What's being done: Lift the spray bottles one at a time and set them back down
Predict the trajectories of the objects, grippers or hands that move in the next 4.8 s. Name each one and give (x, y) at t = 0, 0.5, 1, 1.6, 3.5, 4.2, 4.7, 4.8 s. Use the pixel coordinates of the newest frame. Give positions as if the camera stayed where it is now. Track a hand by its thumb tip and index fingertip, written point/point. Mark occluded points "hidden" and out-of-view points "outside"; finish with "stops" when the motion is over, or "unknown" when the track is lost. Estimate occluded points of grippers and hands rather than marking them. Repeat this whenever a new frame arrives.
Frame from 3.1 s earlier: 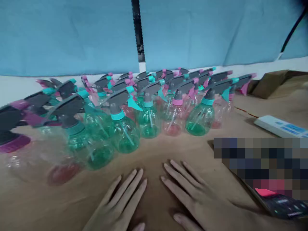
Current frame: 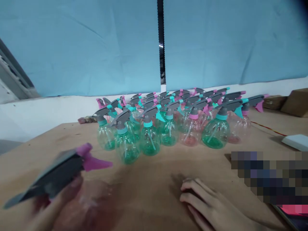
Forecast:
pink spray bottle: hidden (160, 161) (163, 162) (160, 161) hidden (98, 149) stops
right hand: (193, 204)/(180, 202) (188, 192)/(175, 175) (191, 188)/(183, 165) (191, 187)/(183, 168) (191, 188)/(181, 171) (191, 188)/(182, 171) stops

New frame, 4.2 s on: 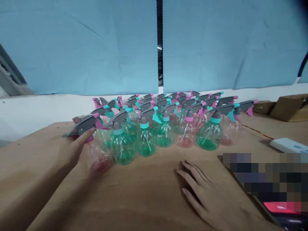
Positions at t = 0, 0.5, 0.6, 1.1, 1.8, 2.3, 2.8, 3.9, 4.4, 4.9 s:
green spray bottle: (121, 140) (121, 140) (121, 140) (121, 140) (121, 140) (121, 140) (121, 140) (152, 155) (151, 157) (157, 155)
right hand: (185, 189)/(177, 172) (184, 190)/(176, 171) (184, 190)/(175, 170) (184, 191)/(175, 171) (185, 193)/(174, 172) (185, 195)/(175, 172) (185, 194)/(174, 171) (184, 194)/(172, 171) (183, 194)/(172, 173) (183, 195)/(171, 174)

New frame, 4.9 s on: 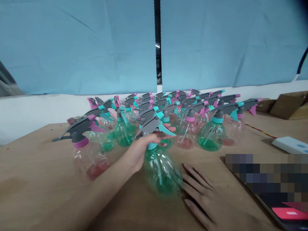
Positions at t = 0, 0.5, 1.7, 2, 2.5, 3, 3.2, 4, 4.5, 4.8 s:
green spray bottle: (158, 162) (159, 164) (158, 167) (157, 166) (156, 165) (156, 170) (128, 165) (121, 143) (123, 143) (122, 146)
left hand: (162, 139)/(172, 126) (163, 133)/(170, 127) (160, 141)/(170, 134) (161, 139)/(168, 131) (160, 138)/(169, 132) (164, 145)/(172, 128) (137, 141)/(136, 134) (129, 123)/(121, 119) (124, 120)/(112, 113) (124, 121)/(112, 114)

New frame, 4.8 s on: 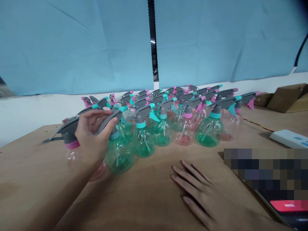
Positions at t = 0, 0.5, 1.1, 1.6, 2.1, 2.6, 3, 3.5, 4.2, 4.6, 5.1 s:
left hand: (118, 119)/(105, 113) (116, 119)/(112, 113) (117, 122)/(119, 119) (121, 133)/(124, 131) (149, 172)/(157, 163) (159, 190)/(166, 173) (156, 191)/(167, 171) (168, 211)/(167, 172) (170, 208)/(168, 172) (165, 191)/(169, 177) (148, 112)/(149, 103)
right hand: (185, 199)/(171, 177) (185, 198)/(171, 178) (194, 178)/(183, 162) (205, 164)/(197, 152) (202, 170)/(193, 158) (178, 184)/(167, 167) (180, 183)/(167, 166) (183, 186)/(170, 167) (186, 186)/(172, 169) (186, 186)/(173, 170) (192, 179)/(178, 172)

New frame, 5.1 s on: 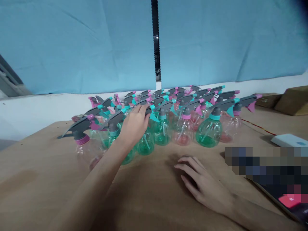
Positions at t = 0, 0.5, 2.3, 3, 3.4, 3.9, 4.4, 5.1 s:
green spray bottle: (144, 133) (161, 159) (170, 164) (170, 166) (171, 166) (171, 170) (146, 143) (145, 135)
left hand: (148, 114)/(149, 105) (169, 132)/(172, 127) (169, 142)/(172, 134) (169, 143)/(173, 129) (170, 143)/(174, 129) (176, 147)/(175, 141) (152, 122)/(144, 119) (151, 133)/(152, 122)
right hand: (186, 177)/(174, 169) (179, 201)/(179, 155) (183, 186)/(174, 162) (185, 188)/(175, 166) (185, 188)/(174, 166) (183, 187)/(173, 167) (181, 185)/(174, 167) (181, 185)/(174, 167)

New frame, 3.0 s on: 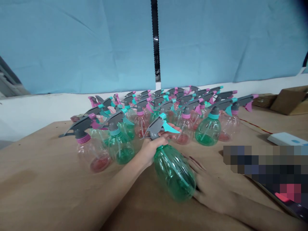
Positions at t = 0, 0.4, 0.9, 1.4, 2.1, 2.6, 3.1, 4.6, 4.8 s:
green spray bottle: (171, 163) (171, 163) (172, 167) (146, 142) (146, 133) stops
left hand: (169, 140)/(173, 128) (171, 141)/(174, 127) (176, 144)/(175, 139) (153, 120)/(145, 118) (151, 131)/(153, 121) (152, 138)/(153, 124) (169, 171)/(167, 153) unknown
right hand: (184, 185)/(175, 164) (185, 185)/(174, 164) (183, 184)/(173, 165) (181, 182)/(174, 165) (181, 182)/(174, 166) (181, 182)/(174, 166) (181, 181)/(175, 163) (183, 179)/(175, 162) (183, 179)/(174, 162)

